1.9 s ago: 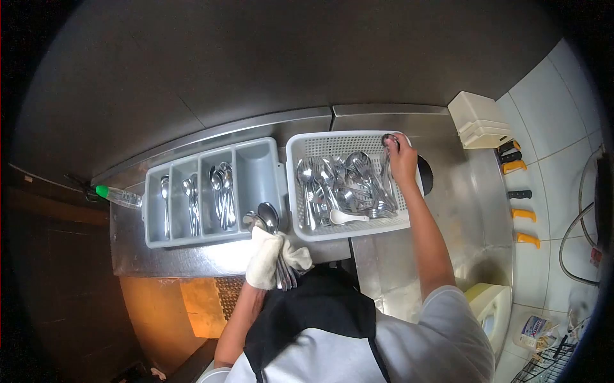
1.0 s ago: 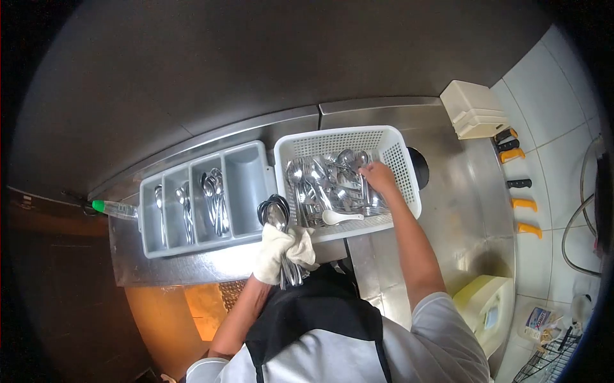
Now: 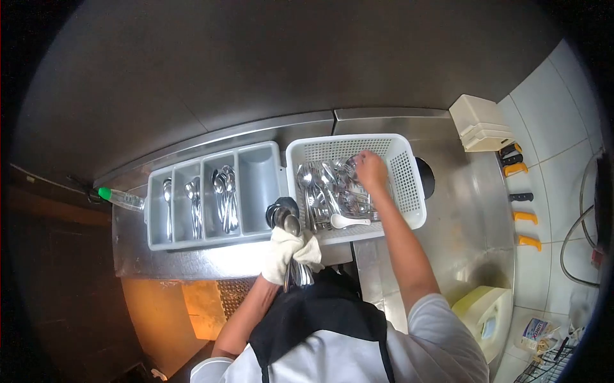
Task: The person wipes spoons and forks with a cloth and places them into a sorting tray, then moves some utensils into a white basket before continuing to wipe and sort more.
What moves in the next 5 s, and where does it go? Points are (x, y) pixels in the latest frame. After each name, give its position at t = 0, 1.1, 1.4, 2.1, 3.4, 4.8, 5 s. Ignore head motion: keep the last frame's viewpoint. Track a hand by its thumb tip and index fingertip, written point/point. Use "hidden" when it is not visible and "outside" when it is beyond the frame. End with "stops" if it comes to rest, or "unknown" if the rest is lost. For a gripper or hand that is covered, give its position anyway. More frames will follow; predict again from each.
cream cloth: (290, 252) (277, 267) (211, 270) (175, 302) (209, 297) (172, 289) (170, 280)
bunch of steel spoons: (290, 235) (279, 246) (177, 242) (86, 284) (191, 295) (159, 274) (156, 275)
left hand: (302, 248)/(309, 243) (290, 253)/(289, 255) (186, 256)/(195, 246) (92, 282)/(93, 279) (208, 303)/(210, 304) (173, 287)/(177, 283) (167, 287)/(171, 284)
right hand: (355, 158)/(360, 156) (297, 214)/(297, 201) (250, 286)/(250, 268) (289, 273)/(274, 273) (200, 271)/(198, 267) (170, 261)/(170, 263) (167, 239)/(166, 244)

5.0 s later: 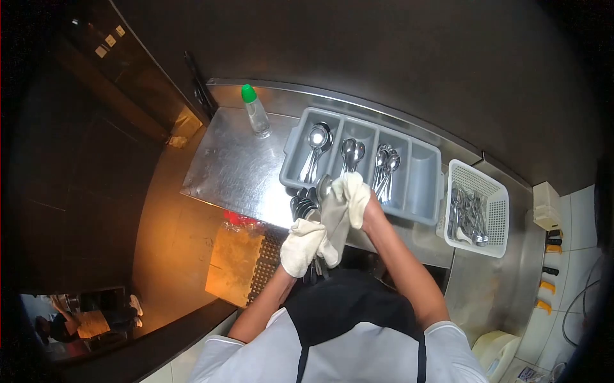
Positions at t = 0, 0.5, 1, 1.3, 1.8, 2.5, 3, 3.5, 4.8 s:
cream cloth: (325, 227) (327, 233) (325, 230) (335, 233) (343, 227) (332, 232) (374, 229) (380, 228) (365, 225)
bunch of steel spoons: (307, 215) (316, 216) (315, 214) (328, 216) (328, 214) (322, 211) (372, 204) (381, 207) (358, 206)
left hand: (322, 234)/(324, 232) (329, 240)/(329, 243) (327, 228)/(333, 228) (334, 235)/(337, 233) (336, 244)/(340, 238) (339, 230)/(339, 229) (380, 225)/(381, 229) (384, 236)/(385, 232) (368, 233)/(369, 234)
right hand: (345, 183)/(339, 187) (340, 193)/(339, 193) (334, 202)/(331, 197) (358, 194)/(359, 187) (367, 187)/(367, 183) (339, 209)/(336, 201) (401, 199)/(394, 200) (394, 208)/(396, 199) (395, 191)/(391, 183)

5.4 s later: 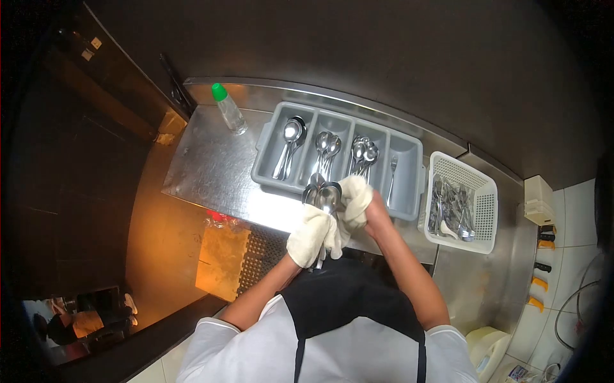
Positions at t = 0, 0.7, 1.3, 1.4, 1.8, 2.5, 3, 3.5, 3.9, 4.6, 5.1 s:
cream cloth: (326, 225) (311, 226) (297, 228) (304, 226) (319, 222) (297, 229) (301, 220) (299, 215) (299, 220) (312, 222) (309, 228)
bunch of steel spoons: (321, 203) (304, 194) (287, 201) (293, 202) (310, 200) (288, 197) (290, 194) (282, 193) (284, 196) (311, 193) (309, 201)
left hand: (325, 222)/(328, 224) (319, 219)/(320, 223) (309, 232)/(305, 232) (310, 233)/(306, 234) (318, 228)/(312, 228) (303, 223)/(301, 221) (307, 231)/(301, 231) (302, 222)/(299, 220) (302, 223)/(301, 222) (323, 215)/(321, 227) (316, 219)/(317, 228)
right hand: (351, 189)/(344, 188) (329, 199)/(322, 196) (311, 193)/(304, 191) (330, 179)/(322, 179) (349, 180)/(340, 180) (314, 196)/(307, 197) (327, 175)/(321, 171) (319, 175)/(309, 175) (323, 176)/(315, 174) (338, 182)/(331, 177) (338, 195)/(327, 192)

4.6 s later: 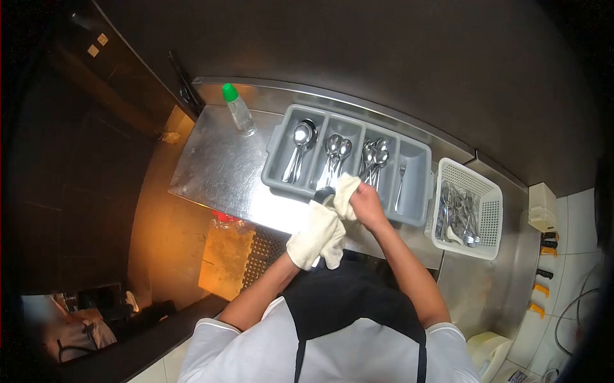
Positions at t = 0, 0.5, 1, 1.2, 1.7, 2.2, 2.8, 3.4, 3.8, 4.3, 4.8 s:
cream cloth: (323, 227) (320, 233) (310, 227) (304, 230) (320, 226) (328, 227) (343, 226) (354, 223) (282, 249) (282, 276) (291, 275)
bunch of steel spoons: (324, 198) (321, 206) (305, 207) (301, 200) (323, 200) (331, 202) hidden hidden hidden hidden hidden
left hand: (335, 221)/(333, 233) (327, 224)/(329, 233) (313, 216)/(323, 228) (322, 220)/(320, 230) (331, 230)/(322, 238) (338, 221)/(343, 215) (360, 215)/(370, 213) (378, 219)/(368, 234) (181, 225)/(204, 213) (220, 294)/(236, 276) (245, 291)/(262, 272)
right hand: (350, 187)/(343, 182) (349, 200)/(338, 197) (328, 187)/(320, 186) (328, 194)/(320, 190) (354, 192)/(345, 189) (358, 193)/(349, 191) (368, 188)/(362, 183) (378, 188)/(367, 189) (462, 219)/(461, 212) (485, 212)/(482, 213) (469, 246)/(476, 241)

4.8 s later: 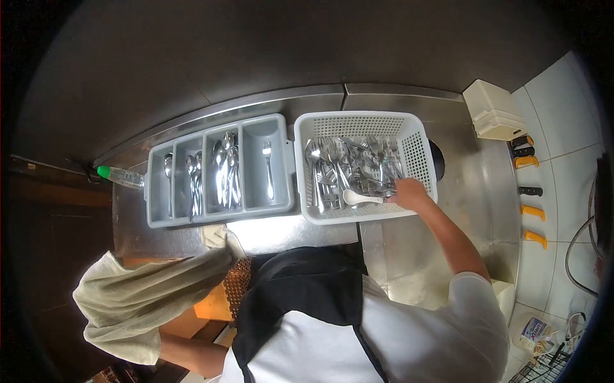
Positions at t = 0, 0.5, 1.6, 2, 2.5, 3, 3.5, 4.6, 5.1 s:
cream cloth: (144, 302) (152, 291) (159, 286) (167, 283) (170, 289) (171, 292) (172, 287) (266, 219) (262, 248)
bunch of steel forks: (390, 177) (386, 166) (382, 152) (373, 163) (367, 161) (364, 149) (345, 172) (263, 175) (268, 217)
left hand: (112, 317)/(118, 304) (113, 314)/(119, 300) (119, 310)/(124, 294) (126, 305)/(132, 288) (130, 313)/(136, 296) (133, 318)/(138, 298) (136, 312)/(142, 293) (281, 194)/(291, 194) (274, 225)/(276, 231)
right hand: (390, 201)/(400, 191) (376, 144)/(377, 151) (372, 145)/(374, 152) (352, 159)/(364, 161) (360, 167)/(358, 157) (353, 145)/(355, 140) (331, 173)/(344, 168) (279, 215)/(280, 205) (255, 179)/(251, 178)

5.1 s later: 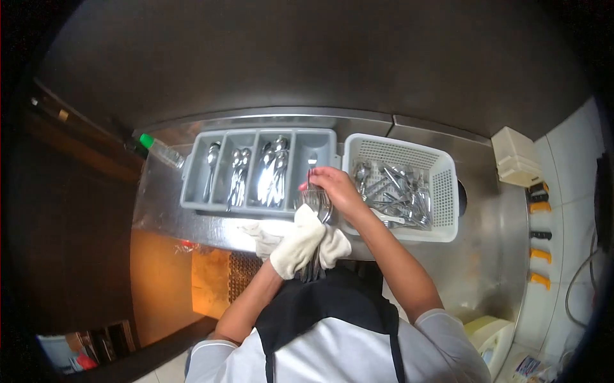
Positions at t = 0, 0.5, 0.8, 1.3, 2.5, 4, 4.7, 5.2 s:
cream cloth: (302, 244) (281, 249) (278, 249) (274, 246) (301, 236) (225, 295) (184, 282) (175, 282)
bunch of steel forks: (316, 215) (272, 214) (269, 218) (264, 216) (313, 204) (159, 314) (170, 275) (164, 277)
left hand: (318, 225)/(319, 230) (291, 235)/(290, 238) (286, 236)/(282, 242) (280, 229)/(276, 232) (320, 228)/(324, 223) (168, 309)/(169, 308) (182, 279)/(185, 277) (181, 283)/(181, 281)
right hand: (312, 178)/(307, 178) (356, 170)/(365, 172) (352, 184)/(364, 184) (360, 175)/(372, 177) (310, 197)/(326, 192) (252, 258)/(259, 252) (172, 256)/(168, 249) (167, 268)/(163, 265)

